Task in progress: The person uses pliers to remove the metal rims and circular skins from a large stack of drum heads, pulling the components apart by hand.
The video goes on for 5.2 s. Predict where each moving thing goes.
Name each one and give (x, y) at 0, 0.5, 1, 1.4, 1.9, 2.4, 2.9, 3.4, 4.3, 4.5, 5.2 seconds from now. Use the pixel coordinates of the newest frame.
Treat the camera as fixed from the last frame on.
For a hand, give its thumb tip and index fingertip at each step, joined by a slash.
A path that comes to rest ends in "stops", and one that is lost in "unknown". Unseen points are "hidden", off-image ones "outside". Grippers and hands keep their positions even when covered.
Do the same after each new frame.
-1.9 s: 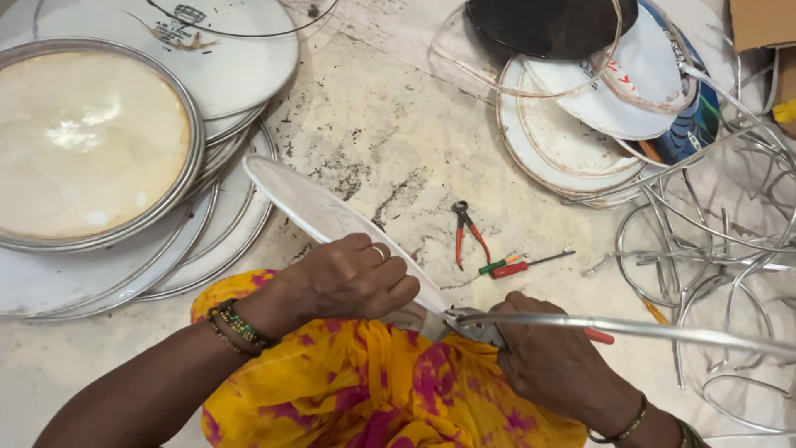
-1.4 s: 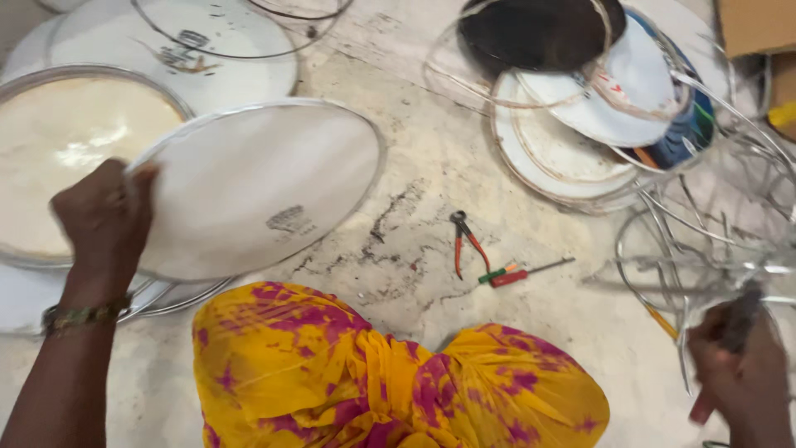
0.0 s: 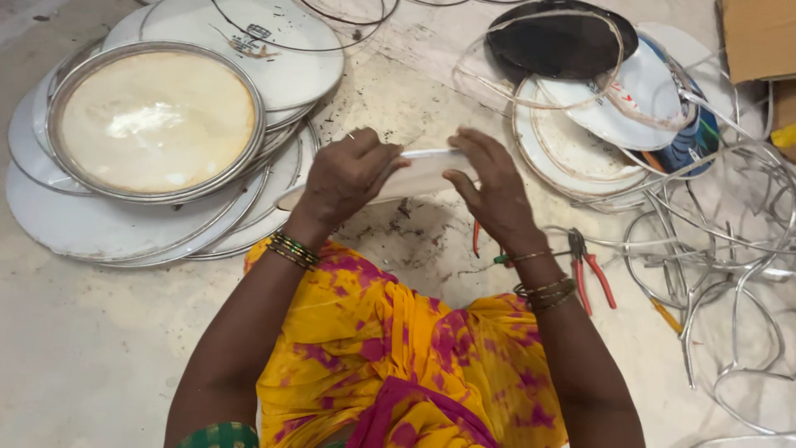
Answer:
white drum skin with black logo: (417, 178) (416, 176) (402, 188) (400, 188) (402, 188) (404, 190) stops
left hand: (406, 161)/(394, 152) (407, 158)/(398, 159) (419, 154)/(401, 175) (418, 155)/(402, 175) (416, 158)/(401, 175) (416, 159)/(401, 174) (418, 163)/(402, 176) (418, 162)/(406, 175) (422, 168)/(406, 171) stops
right hand: (447, 173)/(452, 141) (452, 158)/(451, 147) (433, 168)/(431, 156) (432, 169)/(429, 157) (432, 171)/(431, 158) (435, 174)/(429, 160) (443, 174)/(435, 163) (443, 166)/(435, 160) (445, 163)/(439, 160) stops

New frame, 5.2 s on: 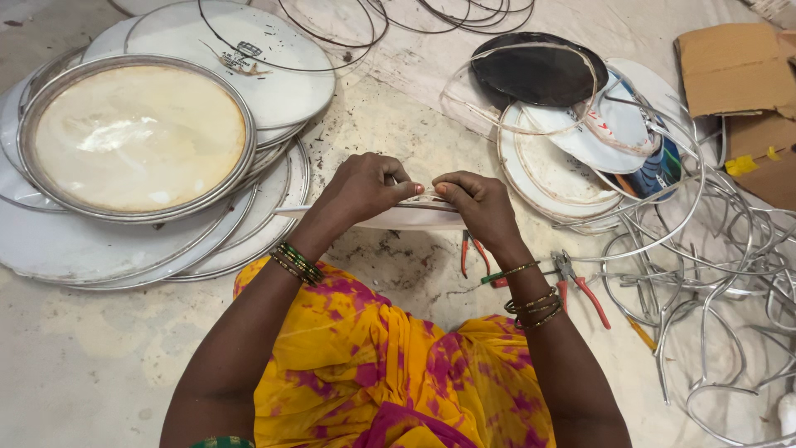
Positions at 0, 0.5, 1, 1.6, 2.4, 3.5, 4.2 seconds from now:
white drum skin with black logo: (400, 218) (401, 218) (406, 217) (384, 199) (390, 198) (425, 187) (434, 179)
thin dark wire ring: (420, 205) (421, 204) (422, 202) (409, 195) (415, 194) (434, 182) (443, 174)
left hand: (421, 193)/(400, 192) (421, 192)/(402, 191) (429, 187)/(415, 177) (443, 201)/(437, 185) (444, 195)/(437, 183) (472, 178)/(468, 173) (489, 168)/(483, 163)
right hand: (441, 188)/(435, 185) (441, 188)/(436, 185) (445, 185)/(439, 185) (450, 179)/(445, 179) (451, 176)/(446, 177) (558, 280)/(569, 272) (531, 285)/(546, 276)

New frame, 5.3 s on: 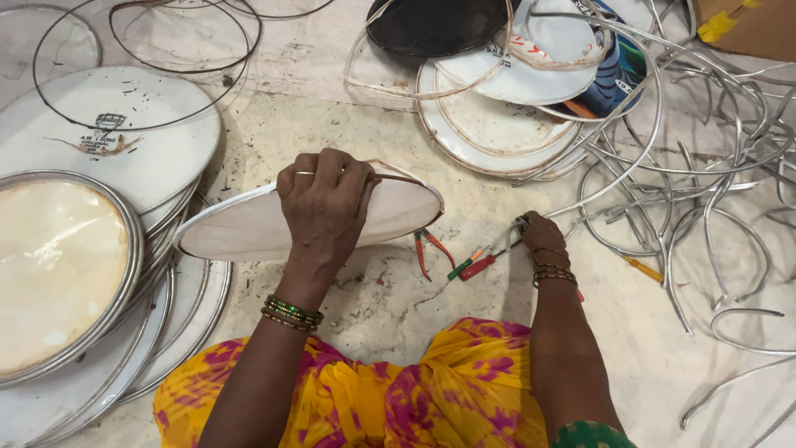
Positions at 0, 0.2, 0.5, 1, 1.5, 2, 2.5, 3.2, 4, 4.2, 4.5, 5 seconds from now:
white drum skin with black logo: (311, 217) (311, 217) (311, 216) (314, 220) (319, 223) (326, 228) (325, 228) (321, 228) (318, 231) (322, 230) (332, 229) (335, 226)
cut silver metal rim: (650, 131) (645, 130) (638, 134) (639, 134) (651, 140) (677, 126) (637, 138) (619, 144) (671, 111) (687, 97) (618, 121) outside
thin dark wire ring: (317, 207) (318, 207) (318, 206) (321, 210) (327, 213) (332, 218) (334, 218) (327, 219) (324, 222) (330, 221) (340, 220) (343, 216)
left hand: (374, 177)/(363, 176) (375, 177)/(364, 176) (377, 177)/(366, 176) (373, 175)/(364, 174) (382, 179)/(372, 177) (387, 185)/(377, 184) (390, 185)/(380, 185) (387, 189)/(378, 187) (382, 184)/(373, 185) (392, 185)/(383, 187) (400, 187)/(392, 188) (401, 186)/(391, 183)
right hand: (522, 229)/(525, 218) (516, 235)/(526, 227) (521, 249)/(524, 247) (534, 261)/(534, 258) (532, 236)/(542, 255) (599, 208)/(609, 204) (548, 211)/(553, 223) (477, 239)/(485, 235) (534, 211)/(531, 215) (562, 191)/(552, 192) (616, 170)/(600, 162) (789, 147)/(748, 140)

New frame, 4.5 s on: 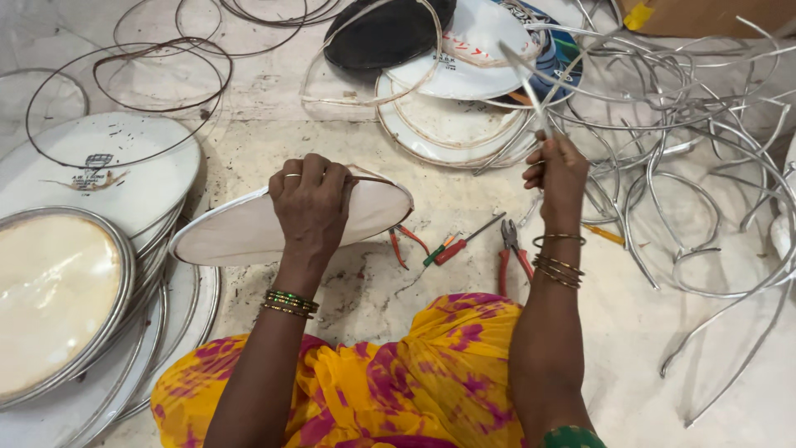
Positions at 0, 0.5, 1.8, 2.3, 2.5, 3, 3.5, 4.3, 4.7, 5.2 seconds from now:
white drum skin with black logo: (292, 220) (292, 219) (294, 219) (292, 231) (300, 226) (366, 181) (431, 208) (459, 191) (473, 165) (482, 25)
cut silver metal rim: (535, 93) (664, 48) (618, 80) hidden hidden hidden hidden hidden hidden hidden
thin dark wire ring: (298, 212) (313, 203) (291, 215) (232, 255) (236, 250) (266, 236) (288, 290) (237, 292) (103, 333) (110, 340)
left hand: (349, 175)/(342, 177) (352, 176)/(342, 174) (351, 179)/(340, 178) (362, 229)/(349, 222) (378, 238)/(368, 214) (404, 302)/(392, 285) (303, 385)/(279, 361) (139, 340)/(114, 355) outside/(23, 401) (10, 401)/(27, 399)
right hand: (548, 139)/(535, 134) (668, 88)/(641, 89) (517, 128)/(517, 117) (371, 217)/(371, 228) (391, 204)/(387, 213) (441, 179)/(437, 189) (481, 171)/(482, 183) (516, 217)/(531, 212) (548, 160)/(543, 157) (550, 79)/(544, 76)

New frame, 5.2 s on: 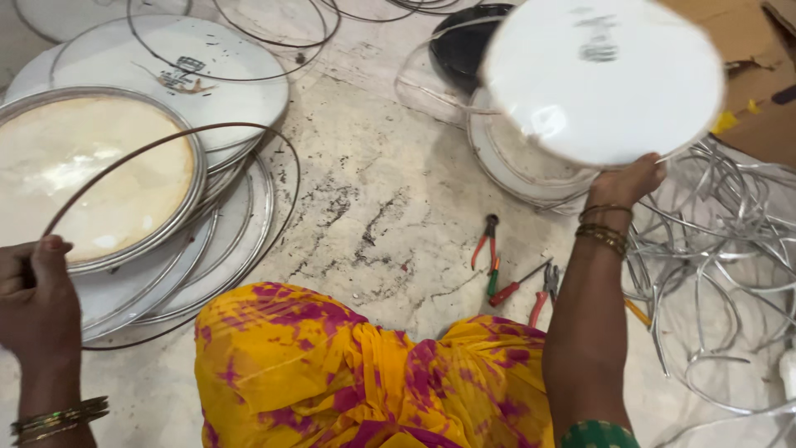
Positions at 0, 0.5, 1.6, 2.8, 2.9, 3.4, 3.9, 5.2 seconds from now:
white drum skin with black logo: (602, 81) (560, 120) stops
thin dark wire ring: (168, 234) (295, 146) (446, 22) (374, 5) (374, 5) (374, 5) (374, 5) hidden
cream drum head with metal rim: (90, 179) (90, 179) (90, 179) (90, 179) (90, 179) (96, 175) (65, 162) (411, 176)
left hand: (54, 257)/(67, 262) (165, 197)/(188, 203) (402, 269)/(377, 208) (300, 225)/(291, 206) (266, 213)/(248, 195) (194, 217)/(196, 214) (152, 187)/(136, 186) (301, 194)/(303, 193)
right hand: (649, 153)/(645, 149) (464, 202)/(460, 200) (455, 75)/(432, 80) (488, 239)/(481, 234) (486, 241)/(480, 236) (485, 248)/(483, 243) (482, 251)/(481, 242) (490, 233)/(487, 220)

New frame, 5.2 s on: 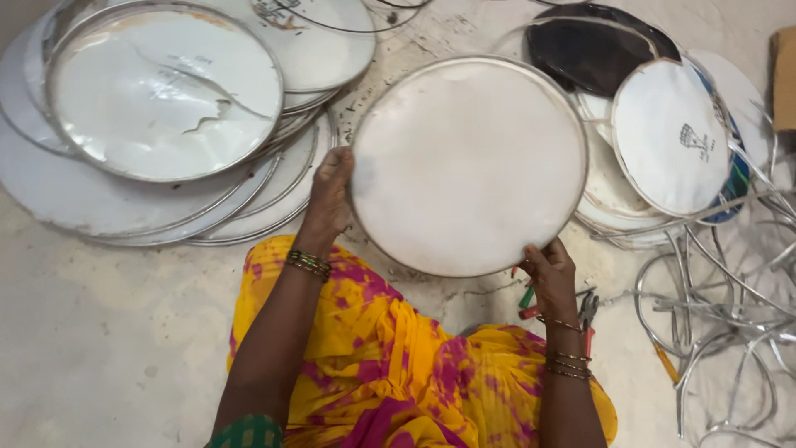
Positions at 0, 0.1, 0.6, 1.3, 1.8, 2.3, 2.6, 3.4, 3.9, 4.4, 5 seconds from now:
large red-handled pliers: (586, 324) (586, 324) (586, 324) (586, 324) (586, 324) (586, 324) (586, 324) (586, 324) (585, 327) (602, 335) (590, 300)
cream drum head with metal rim: (468, 167) (461, 167) (455, 165) (467, 187) (468, 184) (466, 183) (474, 177) (433, 155) (446, 162) (447, 164) (422, 150)
left hand: (351, 156)/(353, 156) (343, 155)/(347, 157) (336, 152)/(349, 154) (353, 166)/(365, 152) (355, 163)/(359, 136) (352, 159)/(368, 136) (391, 234)/(394, 211) (362, 189)/(377, 183) (365, 190)/(372, 203) (340, 177)/(356, 165) (295, 159)/(319, 137)
right hand: (529, 245)/(529, 232) (527, 248)/(528, 234) (518, 256)/(522, 246) (567, 241)/(567, 225) (578, 240)/(565, 229) (565, 240)/(554, 233) (557, 250)/(548, 239) (583, 292)/(582, 297) (568, 347)/(580, 354) (583, 351)/(596, 357) (616, 316)/(594, 313)

